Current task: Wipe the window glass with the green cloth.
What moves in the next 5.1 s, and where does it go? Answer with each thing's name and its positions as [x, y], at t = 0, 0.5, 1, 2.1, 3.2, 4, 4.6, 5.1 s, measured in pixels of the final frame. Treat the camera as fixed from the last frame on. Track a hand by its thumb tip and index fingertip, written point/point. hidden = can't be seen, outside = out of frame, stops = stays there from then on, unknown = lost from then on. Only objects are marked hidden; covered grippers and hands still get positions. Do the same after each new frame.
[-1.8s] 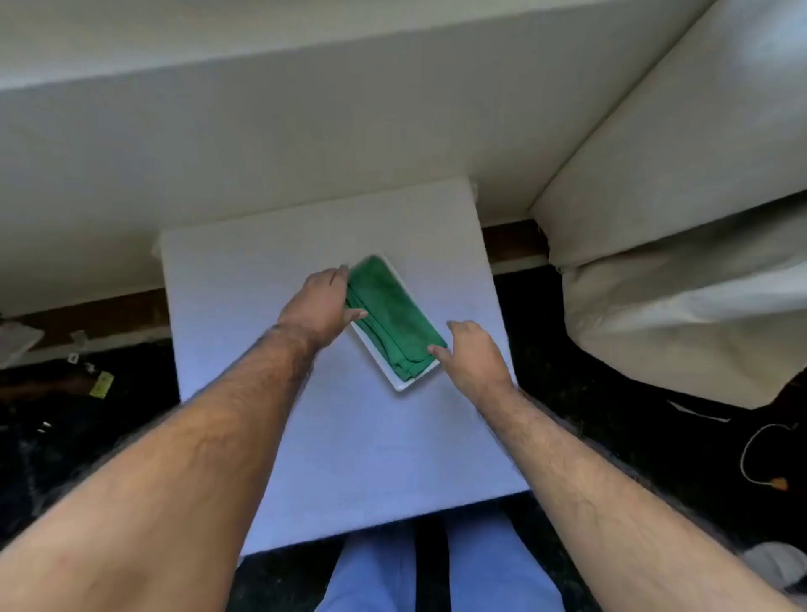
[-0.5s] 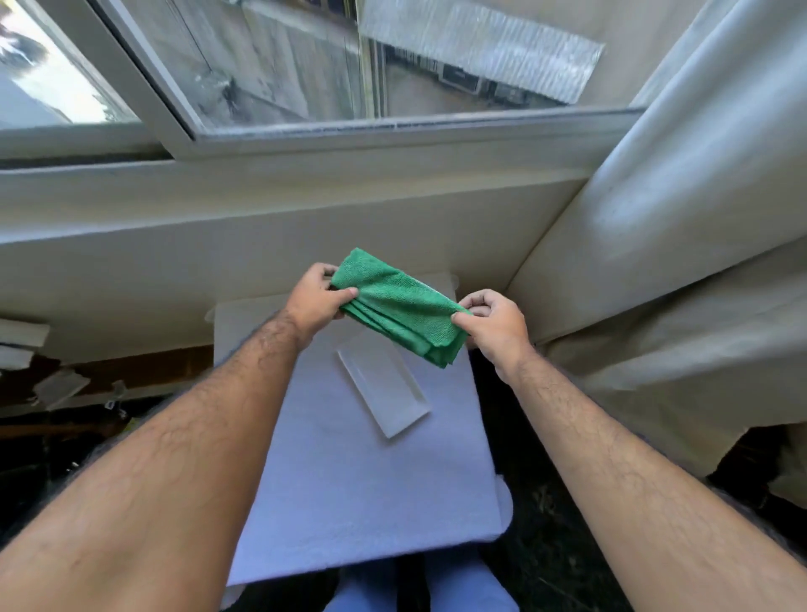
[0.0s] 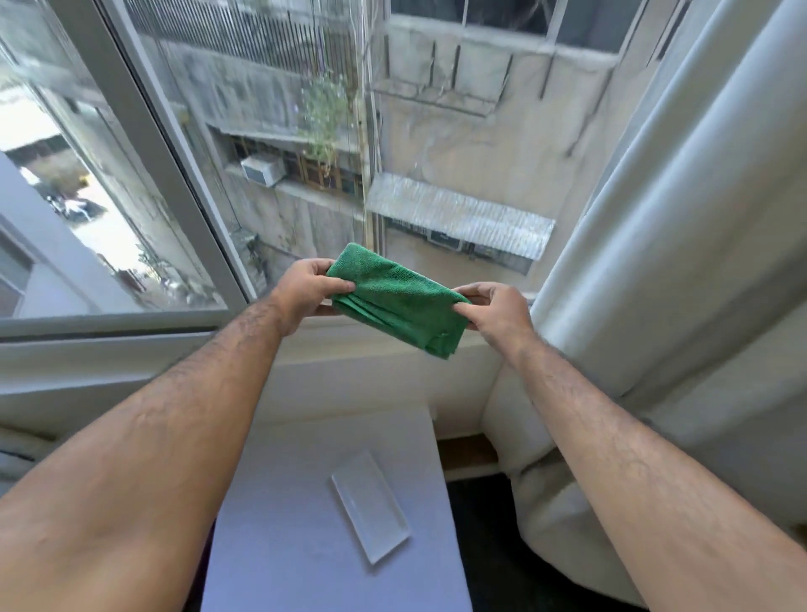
green cloth: [398, 300] [390, 20] outside outside outside outside outside outside
left hand: [350, 292]/[351, 278] outside outside outside outside outside outside outside
right hand: [455, 310]/[452, 298] [479, 76]/[490, 48] outside outside outside outside outside outside

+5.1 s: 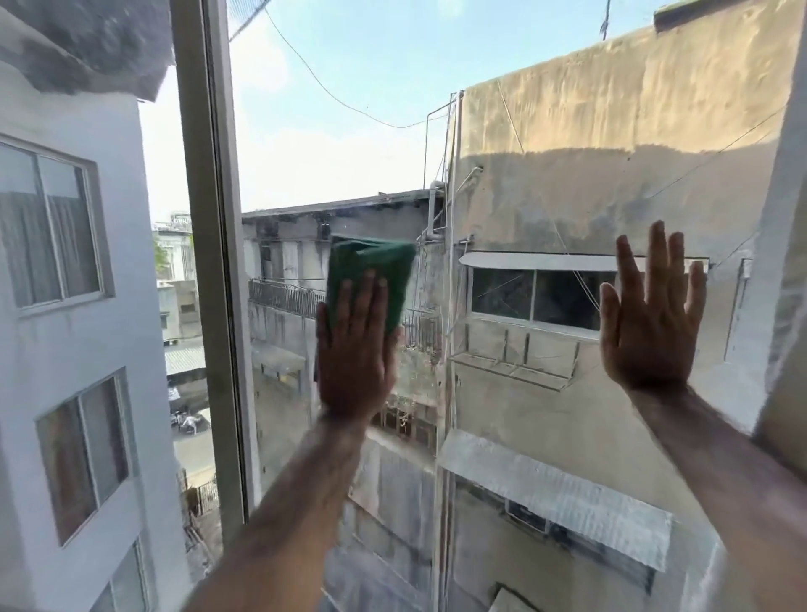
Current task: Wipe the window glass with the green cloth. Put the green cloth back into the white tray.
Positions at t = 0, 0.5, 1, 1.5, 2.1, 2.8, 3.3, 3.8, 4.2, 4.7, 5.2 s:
green cloth: [363, 309] [527, 319] [331, 226] [383, 353] [525, 310] [462, 282] [418, 334] [426, 342] [419, 328] [389, 348] [373, 591]
left hand: [391, 322]/[372, 282] [556, 364]/[558, 313] [378, 216]/[334, 196] [408, 379]/[406, 338] [554, 356]/[557, 303] [506, 308]/[488, 261] [426, 325]/[427, 300] [426, 307]/[391, 280] [428, 297]/[399, 269] [336, 321]/[327, 323] [310, 577]/[313, 573]
right hand: [615, 280]/[640, 230] [619, 280]/[643, 229] [613, 281]/[638, 230] [616, 278]/[638, 229] [622, 278]/[640, 229] [620, 278]/[640, 231] [617, 279]/[640, 228] [616, 280]/[640, 230] [543, 282]/[568, 253] [446, 392]/[441, 378] [440, 609]/[432, 593]

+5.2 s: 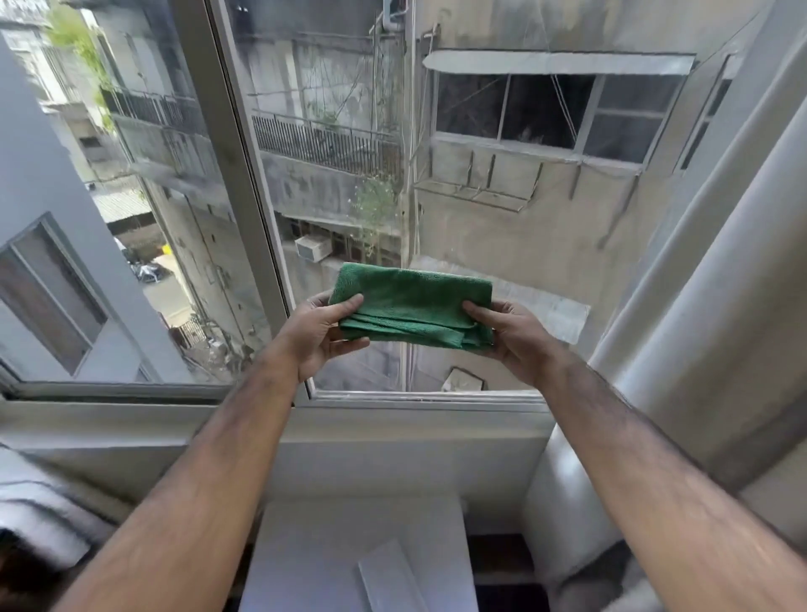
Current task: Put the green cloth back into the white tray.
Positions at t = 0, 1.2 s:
green cloth: [412, 307] [397, 603]
left hand: [362, 302]/[363, 301] [375, 571]/[375, 562]
right hand: [465, 309]/[455, 306] outside

